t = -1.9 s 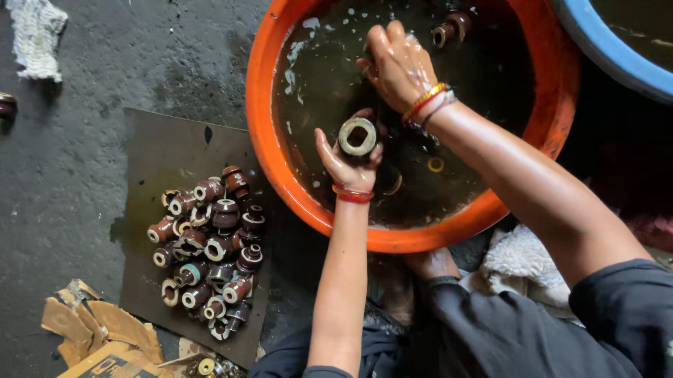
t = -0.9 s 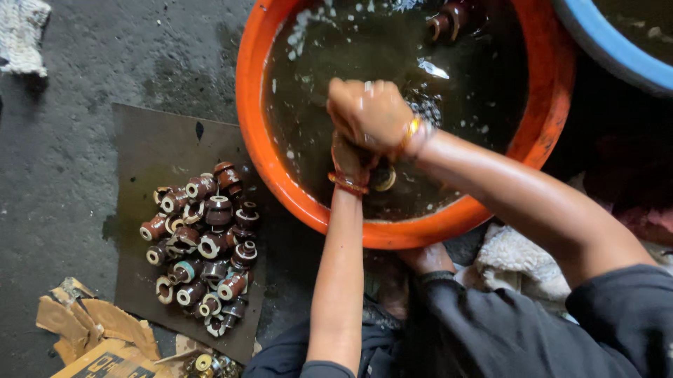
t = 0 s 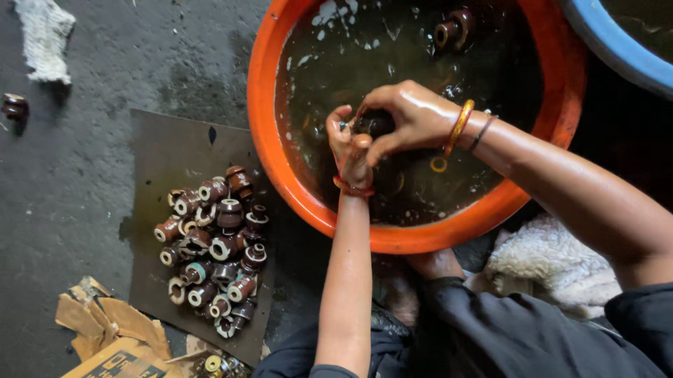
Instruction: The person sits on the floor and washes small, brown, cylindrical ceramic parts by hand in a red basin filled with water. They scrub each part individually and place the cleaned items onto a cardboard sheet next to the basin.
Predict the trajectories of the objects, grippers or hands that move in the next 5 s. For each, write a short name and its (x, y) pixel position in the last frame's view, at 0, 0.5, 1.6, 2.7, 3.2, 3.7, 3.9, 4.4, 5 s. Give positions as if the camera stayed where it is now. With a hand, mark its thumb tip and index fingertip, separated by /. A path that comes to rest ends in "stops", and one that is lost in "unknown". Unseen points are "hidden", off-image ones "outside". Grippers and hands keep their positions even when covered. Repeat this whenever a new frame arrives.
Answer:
brown ceramic part with white ring end: (370, 125) (363, 124) (319, 98) (159, 327) (173, 324) (188, 320) stops
brown ceramic part with wide notched white rim: hidden hidden hidden hidden hidden hidden hidden (327, 130) (349, 131)
dark wet scrubbing rag: (375, 107) (376, 147) (423, 94) hidden (476, 23) (431, 87) (412, 128) (352, 117) (360, 144)
left hand: (363, 137)/(346, 107) (326, 93)/(353, 98) (349, 110)/(316, 76) (181, 293)/(164, 306) (147, 240)/(138, 237) (413, 177)/(394, 152) (402, 195)/(389, 170) (317, 111)/(354, 107) (318, 99)/(351, 105)
right hand: (376, 159)/(366, 116) (371, 161)/(361, 137) (414, 88)/(418, 75) unknown

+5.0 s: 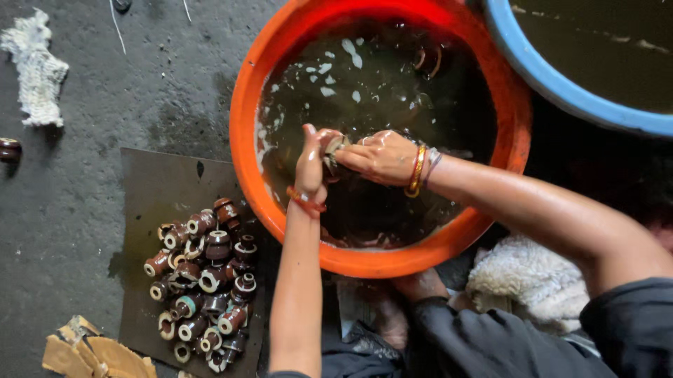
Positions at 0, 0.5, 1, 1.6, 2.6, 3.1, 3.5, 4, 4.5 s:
brown ceramic part with wide notched white rim: (334, 155) (316, 159) (333, 139) hidden hidden (326, 161) (334, 161) (325, 152) (318, 146)
dark wet scrubbing rag: (345, 168) (355, 136) (343, 116) hidden hidden hidden (357, 139) (330, 119) (326, 153)
left hand: (303, 128)/(335, 132) (299, 143)/(314, 148) (326, 136)/(335, 129) (337, 140)/(357, 142) (315, 136)/(332, 130) (320, 136)/(329, 131) (317, 144)/(330, 141) (306, 142)/(326, 132) (295, 129)/(322, 116)
right hand: (352, 180)/(334, 161) (371, 132)/(351, 124) (344, 115)/(331, 105) (331, 149)/(336, 140) (323, 142)/(324, 131) (325, 137)/(338, 137) (336, 103)/(352, 104) (327, 135)/(331, 118) (326, 168)/(316, 143)

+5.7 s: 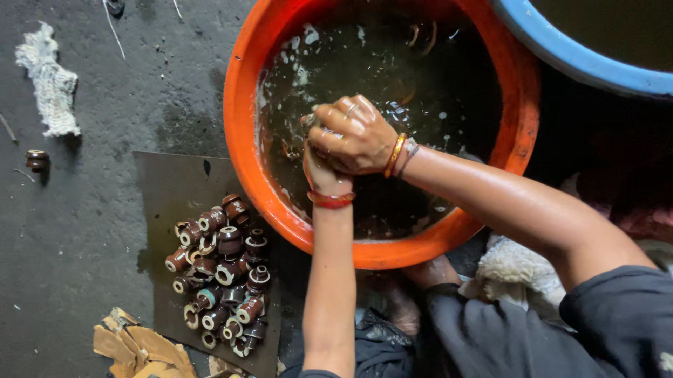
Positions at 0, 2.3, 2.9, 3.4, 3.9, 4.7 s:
brown ceramic part with wide notched white rim: hidden (215, 273) (206, 287) stops
dark wet scrubbing rag: hidden hidden (414, 75) (412, 95) (411, 111) (393, 54)
left hand: (307, 131)/(315, 118) (199, 264)/(204, 264) (388, 136)/(373, 117) (381, 144)/(358, 130) (371, 170)/(347, 145) (387, 218)/(374, 201)

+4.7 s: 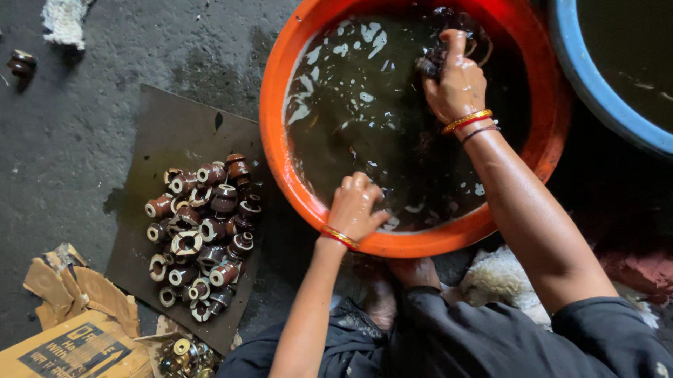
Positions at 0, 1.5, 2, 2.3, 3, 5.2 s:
dark brown cylindrical ceramic part: hidden (352, 135) (343, 122) (340, 142) (359, 108) hidden
dark wet scrubbing rag: (432, 68) (362, 143) (368, 97) (398, 124) (363, 99) (474, 56)
left hand: (383, 219)/(375, 200) (337, 107)/(362, 116) (319, 109)/(342, 103) (326, 124)/(332, 124) (346, 123)/(354, 96) (209, 191)/(209, 190)
right hand: (427, 78)/(442, 42) (364, 158)/(351, 137) (358, 117)/(362, 94) (390, 91)/(389, 73) (363, 111)/(358, 98) (487, 29)/(483, 47)

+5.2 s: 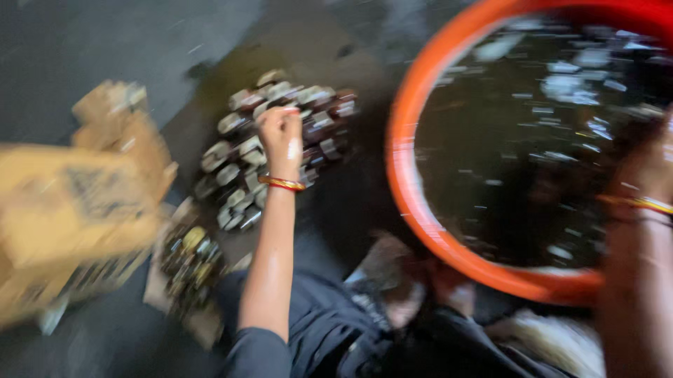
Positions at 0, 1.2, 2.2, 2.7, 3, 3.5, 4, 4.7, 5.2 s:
brown ceramic part with cream ring end: hidden (498, 128) (479, 126) (503, 113) (508, 110) (468, 121) (479, 119) (499, 114) (465, 113)
dark wet scrubbing rag: (636, 131) (544, 115) (491, 103) (500, 126) (501, 126) (503, 167) (500, 169) (496, 170) (499, 152)
left hand: (300, 116)/(300, 115) (475, 110)/(490, 116) (463, 106)/(479, 107) (465, 80)/(494, 97) (467, 79)/(496, 95) (455, 93)/(459, 109) (490, 98)/(510, 117) (471, 110)/(475, 86) (461, 113)/(481, 114)
right hand: outside/(653, 127) (537, 125)/(554, 111) (501, 118)/(504, 109) (491, 137)/(509, 111) (491, 145)/(510, 117) (528, 111)/(540, 97) (503, 126)/(511, 116) (513, 108)/(537, 95) (490, 127)/(505, 102)

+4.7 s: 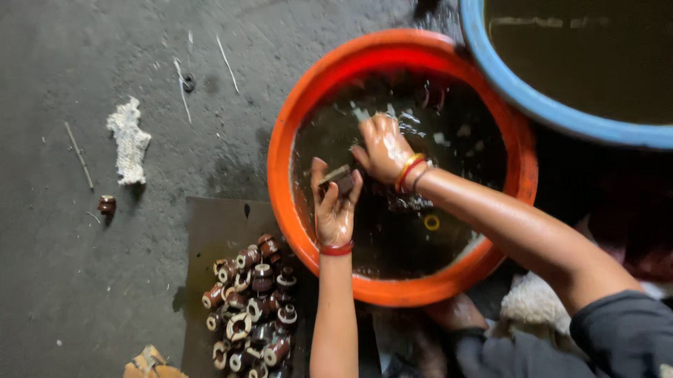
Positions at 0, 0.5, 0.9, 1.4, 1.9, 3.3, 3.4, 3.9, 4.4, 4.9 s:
brown ceramic part with cream ring end: (339, 181) (340, 182) (368, 166) (347, 154) (361, 157) outside outside stops
dark wet scrubbing rag: (397, 194) (389, 180) (383, 169) (397, 168) (403, 163) hidden hidden (431, 111) (416, 129) (366, 128)
left hand: (331, 187)/(323, 168) (346, 178)/(358, 167) (378, 183)/(363, 160) (326, 158)/(346, 144) (345, 155)/(360, 148) outside outside (337, 229)/(330, 222) (459, 217)/(444, 200) (437, 234)/(442, 204)
right hand: (363, 154)/(368, 134) (347, 188)/(340, 168) (375, 138)/(370, 162) (381, 128)/(381, 130) (382, 128)/(387, 132) unknown

